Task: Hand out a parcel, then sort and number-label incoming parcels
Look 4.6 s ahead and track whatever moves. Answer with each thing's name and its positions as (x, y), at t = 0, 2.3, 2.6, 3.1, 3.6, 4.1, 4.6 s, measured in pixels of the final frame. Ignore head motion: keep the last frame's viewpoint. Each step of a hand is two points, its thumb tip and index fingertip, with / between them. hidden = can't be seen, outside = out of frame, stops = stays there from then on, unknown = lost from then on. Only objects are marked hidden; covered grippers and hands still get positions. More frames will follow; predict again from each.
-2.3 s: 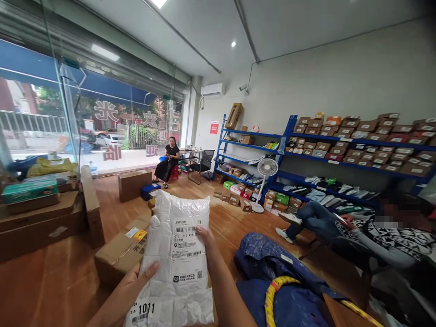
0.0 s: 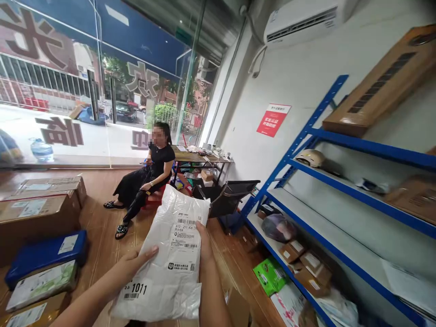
white plastic mailer parcel labeled 1011: (168, 257) (195, 149) (199, 151) (200, 150) (199, 158) stops
smartphone with lit screen and white charging cable: hidden (209, 144) (208, 156) (209, 158) (211, 146) stops
left hand: (161, 245)/(165, 248) (197, 146)/(195, 149) (200, 145)/(198, 148) (202, 145)/(199, 149) (200, 151)/(194, 154) (206, 146)/(205, 150) (201, 160)/(199, 159)
right hand: (197, 222)/(188, 215) (201, 142)/(198, 144) (207, 157)/(211, 158) (208, 161)/(209, 160) (213, 146)/(210, 148) stops

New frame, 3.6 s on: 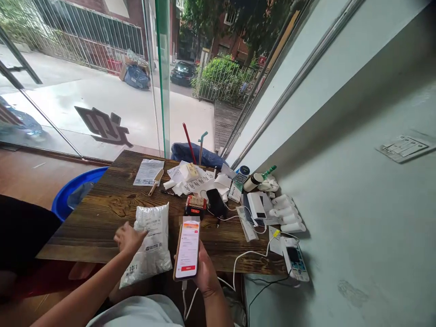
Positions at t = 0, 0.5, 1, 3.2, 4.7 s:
smartphone with lit screen and white charging cable: (187, 249) (181, 242) (186, 242) hidden (178, 229)
left hand: (154, 225)/(138, 221) (168, 228)/(174, 230) (152, 255)/(155, 240) (163, 248)/(163, 238) (154, 250)/(162, 234)
right hand: (200, 253)/(191, 236) (187, 243)/(186, 230) (186, 258)/(189, 234) unknown

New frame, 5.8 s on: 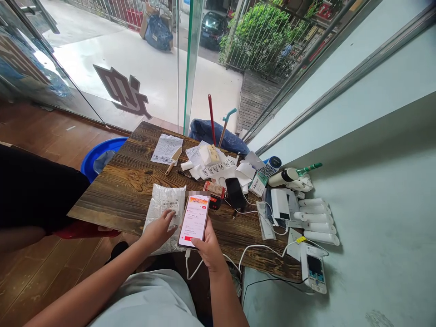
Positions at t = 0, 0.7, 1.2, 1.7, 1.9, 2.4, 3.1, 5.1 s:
white plastic mailer parcel labeled 1011: (163, 218) (163, 218) (163, 218) (163, 218) (163, 218) (163, 218) (163, 218) outside
left hand: (173, 226)/(176, 213) (188, 204)/(189, 212) (200, 208)/(194, 203) (203, 210)/(196, 204) (202, 209)/(195, 204) (189, 201)/(190, 207) (177, 200)/(183, 201) outside
right hand: (190, 240)/(199, 211) (188, 243)/(195, 212) (185, 243)/(195, 212) (186, 244)/(196, 214) (187, 245)/(196, 213) (188, 247)/(197, 215) (193, 246)/(198, 218) outside

